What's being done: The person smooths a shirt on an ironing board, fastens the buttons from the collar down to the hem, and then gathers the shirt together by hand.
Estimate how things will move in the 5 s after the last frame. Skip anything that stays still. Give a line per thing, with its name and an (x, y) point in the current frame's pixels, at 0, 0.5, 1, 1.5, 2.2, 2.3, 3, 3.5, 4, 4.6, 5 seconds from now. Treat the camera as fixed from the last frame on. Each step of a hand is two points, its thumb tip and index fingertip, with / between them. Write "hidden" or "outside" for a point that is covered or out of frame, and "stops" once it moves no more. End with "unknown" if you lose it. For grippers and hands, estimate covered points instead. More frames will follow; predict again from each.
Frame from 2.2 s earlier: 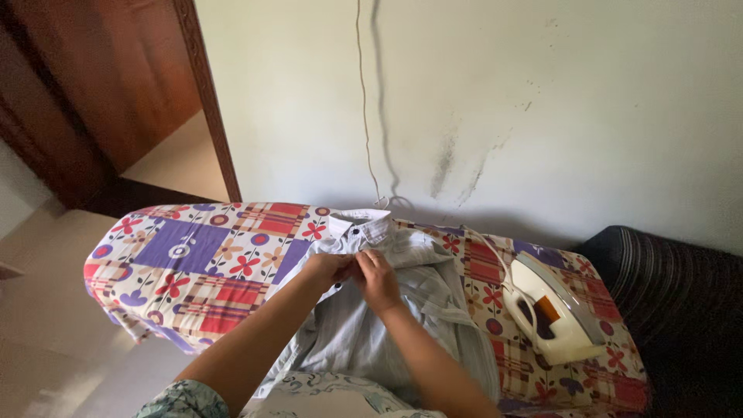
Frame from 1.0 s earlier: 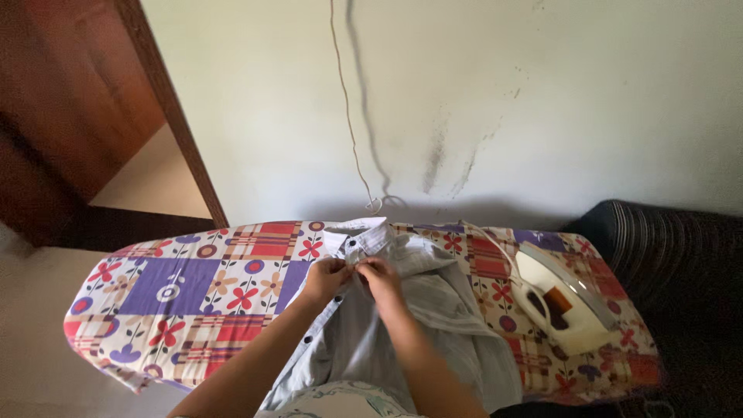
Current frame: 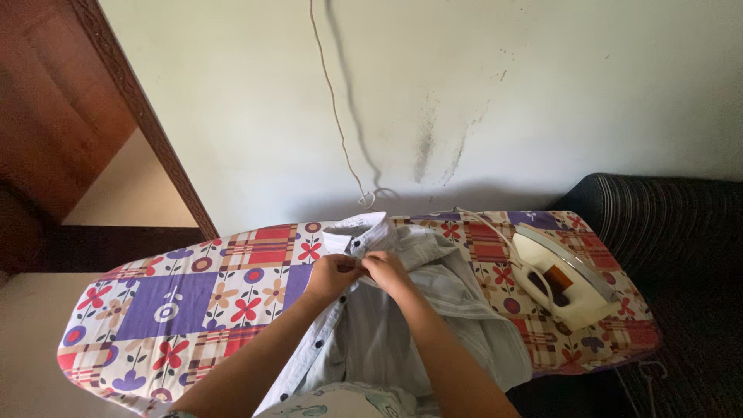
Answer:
light grey button-up shirt: (377, 319) (379, 318) (382, 320) (379, 320) (376, 318) (376, 318) (369, 325) (378, 318) (389, 314) (397, 321) (404, 319)
left hand: (361, 273)/(356, 266) (355, 268)/(348, 260) (357, 265)/(350, 264) (354, 262)/(352, 266) (354, 271)/(350, 269) (353, 270)/(349, 266) (351, 265)/(350, 268) (357, 271)/(352, 262) (341, 295)/(339, 290) (349, 292)/(345, 291) (379, 265)/(376, 267)
right hand: (364, 259)/(364, 265) (358, 264)/(360, 260) (363, 266)/(365, 260) (362, 268)/(367, 264) (368, 263)/(366, 260) (366, 262)/(365, 259) (360, 271)/(362, 269) (370, 264)/(366, 261) (397, 284)/(396, 277) (399, 279)/(399, 278) (405, 268)/(397, 261)

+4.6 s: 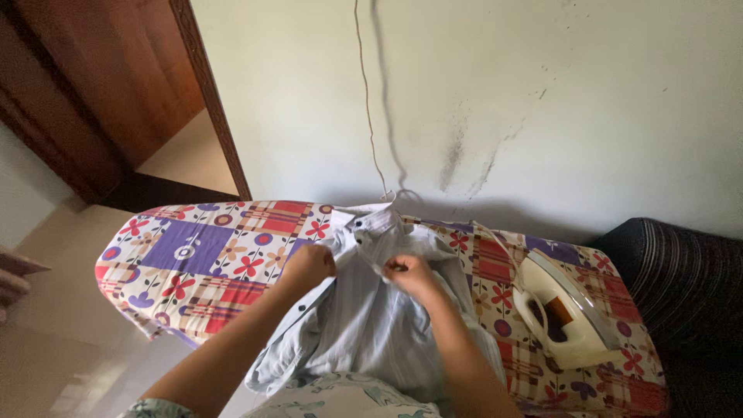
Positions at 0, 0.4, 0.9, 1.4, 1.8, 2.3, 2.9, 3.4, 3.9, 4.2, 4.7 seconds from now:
light grey button-up shirt: (371, 311) (374, 308) (377, 314) (374, 308) (372, 309) (359, 312) (358, 309) (361, 308) (356, 307) (359, 311) (361, 305)
left hand: (332, 271)/(330, 270) (362, 250)/(360, 251) (374, 265)/(373, 264) (368, 259)/(371, 258) (369, 255)/(368, 254) (366, 258)/(358, 247) (361, 259)/(354, 245) (361, 262)/(353, 247) (362, 259)/(360, 260) (364, 262)/(356, 254) (365, 262)/(356, 248)
right hand: (383, 271)/(384, 270) (388, 259)/(383, 252) (383, 266)/(385, 260) (379, 266)/(380, 261) (378, 265)/(378, 259) (362, 268)/(368, 261) (364, 267)/(368, 262) (364, 266)/(368, 265) (364, 267)/(368, 260) (366, 267)/(370, 261) (370, 266)/(374, 266)

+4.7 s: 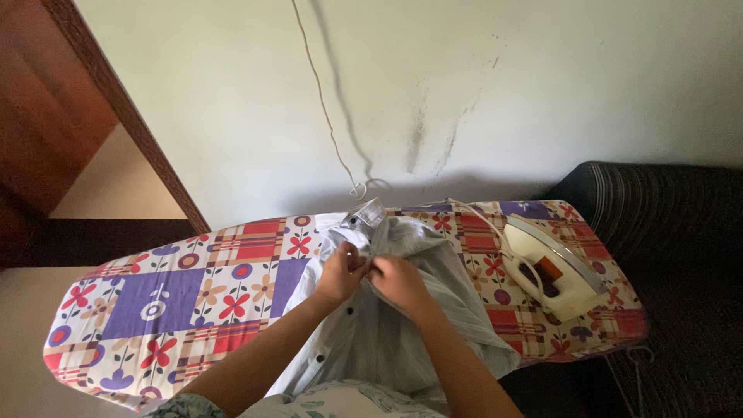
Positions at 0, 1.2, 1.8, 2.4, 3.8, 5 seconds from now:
left hand: (366, 267)/(353, 256) (355, 293)/(347, 284) (370, 249)/(360, 254) (374, 259)/(374, 264) (333, 240)/(341, 246) (363, 254)/(361, 257)
right hand: (374, 271)/(376, 270) (397, 277)/(397, 277) (383, 255)/(381, 245) (385, 265)/(383, 259) (406, 274)/(403, 268) (377, 263)/(378, 256)

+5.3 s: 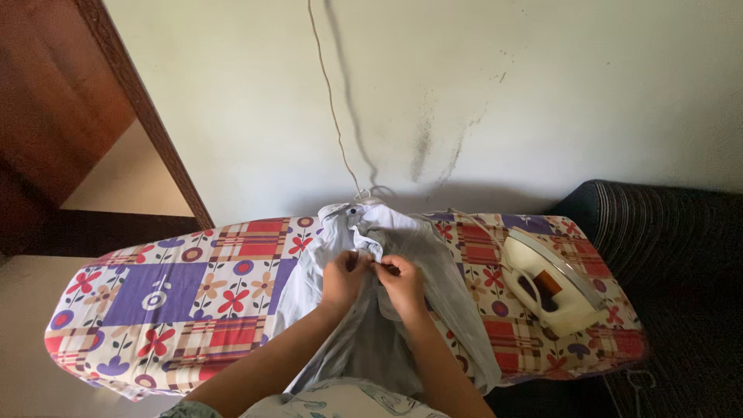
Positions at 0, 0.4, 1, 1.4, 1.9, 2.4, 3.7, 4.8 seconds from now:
right hand: (377, 267)/(378, 264) (401, 254)/(403, 251) (379, 267)/(378, 263) (381, 268)/(380, 265) (379, 271)/(377, 267) (384, 274)/(379, 267) (372, 274)/(375, 270) (373, 274)/(374, 271)

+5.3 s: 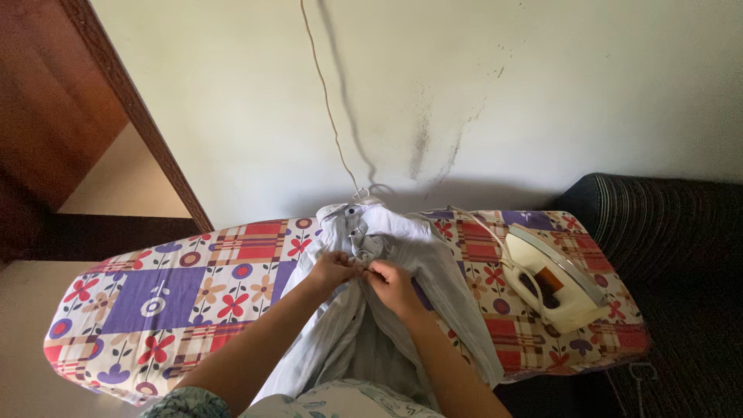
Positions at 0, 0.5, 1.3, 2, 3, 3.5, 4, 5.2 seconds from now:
light grey button-up shirt: (371, 309) (370, 308) (358, 294) (368, 307) stops
left hand: (360, 270)/(352, 265) (358, 266)/(349, 259) (348, 241)/(354, 239) (351, 269)/(342, 261) (358, 266)/(339, 250) (358, 266)/(337, 250) (356, 264)/(337, 248) (357, 259)/(333, 251)
right hand: (366, 273)/(371, 273) (374, 257)/(375, 265) (430, 203)/(425, 202) (380, 266)/(379, 264) (377, 255)/(379, 253) (369, 266)/(368, 261) (369, 269)/(368, 261) (360, 267)/(363, 261)

